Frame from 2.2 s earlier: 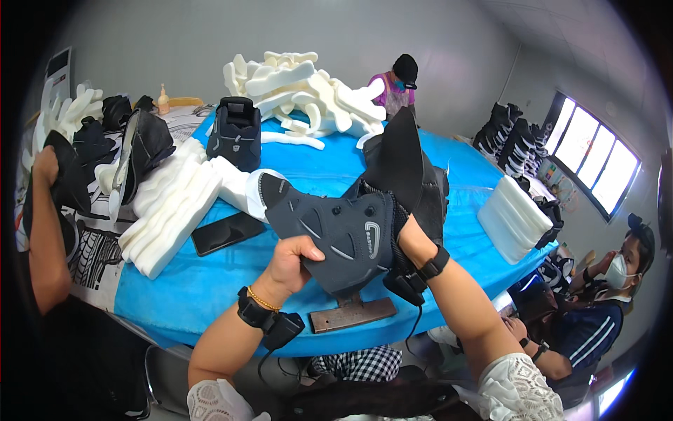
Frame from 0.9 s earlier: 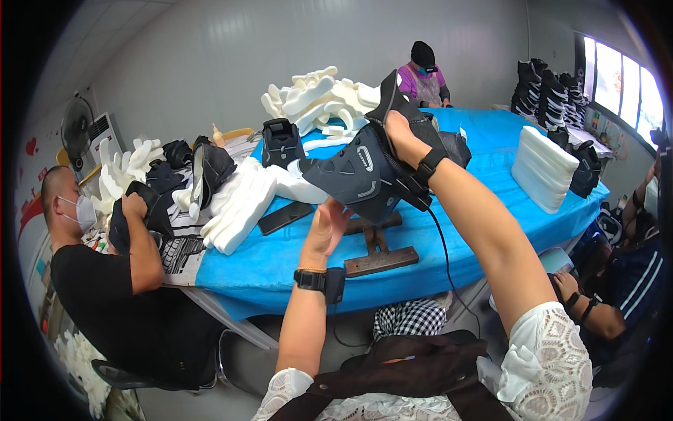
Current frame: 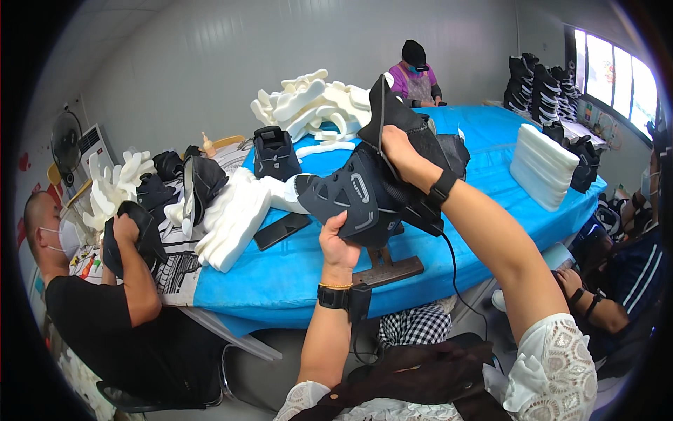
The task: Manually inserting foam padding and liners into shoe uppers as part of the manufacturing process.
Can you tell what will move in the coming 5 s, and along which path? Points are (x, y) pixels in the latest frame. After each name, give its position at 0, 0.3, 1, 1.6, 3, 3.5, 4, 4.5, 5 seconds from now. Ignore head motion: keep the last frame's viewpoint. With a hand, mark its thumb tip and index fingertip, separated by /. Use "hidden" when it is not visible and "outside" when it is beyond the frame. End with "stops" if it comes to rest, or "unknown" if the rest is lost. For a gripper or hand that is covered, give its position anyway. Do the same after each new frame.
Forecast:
dark navy shoe upper with black lining: (368, 187) (366, 187) (370, 191) (369, 188) (375, 190) (391, 192) (391, 190) (385, 195) (379, 195)
left hand: (338, 209)/(350, 192) (327, 205)/(342, 186) (337, 207)/(354, 195) (340, 210)/(359, 198) (338, 203)/(356, 189) (313, 179)/(337, 163) (315, 176)/(344, 161) (324, 187)/(346, 176) (333, 204)/(351, 186)
right hand: (371, 129)/(369, 141) (366, 131)/(363, 137) (368, 136)/(370, 145) (368, 140)/(373, 149) (372, 133)/(375, 145) (426, 106)/(418, 116) (438, 152)/(419, 154) (430, 194)/(419, 181) (419, 197)/(416, 185)

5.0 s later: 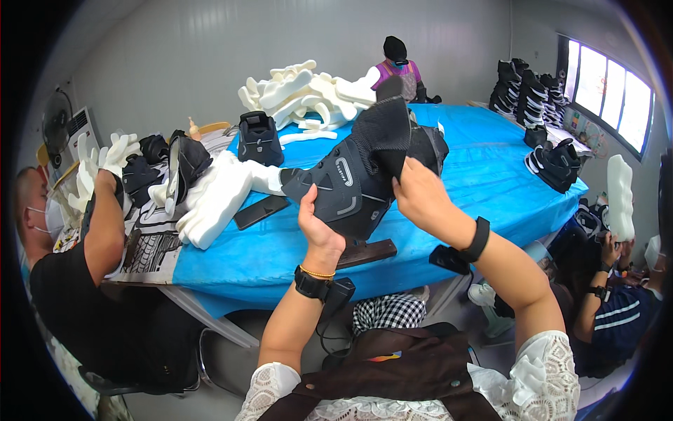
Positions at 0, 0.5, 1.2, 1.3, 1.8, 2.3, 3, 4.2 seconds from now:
dark navy shoe upper with black lining: (355, 177) (367, 181) (354, 178) (351, 165) (367, 120) (350, 138) (350, 141) (353, 161)
left hand: (311, 183)/(329, 167) (308, 175)/(328, 164) (281, 154)/(325, 152) (271, 139)/(324, 137) (353, 207)/(360, 200) (288, 153)/(325, 140) (297, 140)/(317, 129) (309, 167)/(334, 148)
right hand: (394, 180)/(391, 168) (403, 190)/(391, 185) (370, 179)/(359, 163) (370, 146)/(367, 140) (382, 60)/(384, 66) (355, 93)/(353, 100) (346, 93)/(352, 101) (351, 118)/(354, 120)

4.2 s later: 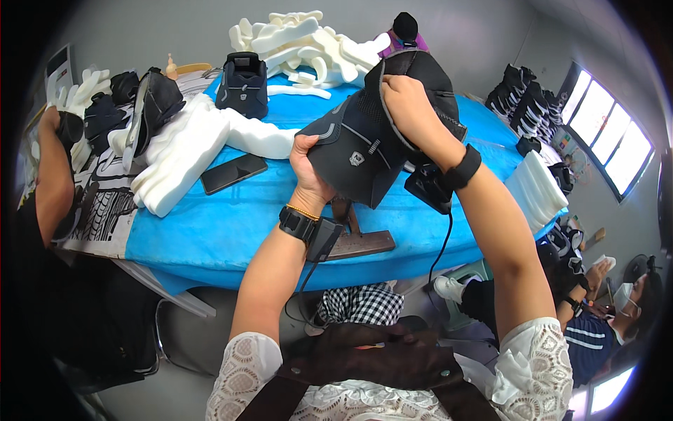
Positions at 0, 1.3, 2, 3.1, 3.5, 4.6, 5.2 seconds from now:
dark navy shoe upper with black lining: (368, 135) (359, 139) (386, 132) (376, 134) (372, 136) (394, 137) (395, 148)
left hand: (310, 131)/(344, 113) (308, 137)/(341, 118) (323, 138)/(352, 126) (325, 141)/(354, 129) (319, 151)/(353, 133) (319, 114)/(363, 122) (323, 154)/(362, 155)
right hand: (380, 83)/(381, 87) (381, 102)/(382, 98) (421, 69)/(417, 81) (366, 94)/(362, 87) (380, 99)/(362, 84) (438, 111)/(427, 122) (408, 176)/(406, 162)

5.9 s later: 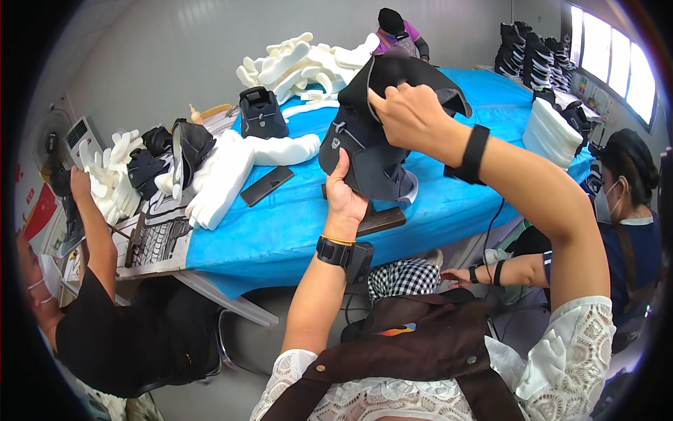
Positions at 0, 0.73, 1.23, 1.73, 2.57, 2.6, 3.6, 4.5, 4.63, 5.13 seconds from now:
dark navy shoe upper with black lining: (373, 137) (372, 140) (362, 146) (350, 165) (351, 131) (346, 134) (360, 117) (361, 113) (364, 114) (358, 117)
left hand: (337, 146)/(360, 135) (336, 148)/(357, 137) (316, 142)/(336, 129) (298, 150)/(325, 142) (295, 136)/(323, 121) (293, 135)/(322, 120) (287, 149)/(300, 138) (291, 147)/(308, 137) (293, 148)/(309, 138) (292, 153)/(311, 142)
right hand: (385, 112)/(377, 90) (382, 122)/(377, 119) (346, 104)/(340, 101) (315, 125)/(312, 114) (319, 83)/(326, 78) (314, 86)/(323, 80) (299, 116)/(308, 112) (308, 97)/(314, 100) (309, 102)/(314, 104) (307, 109)/(313, 108)

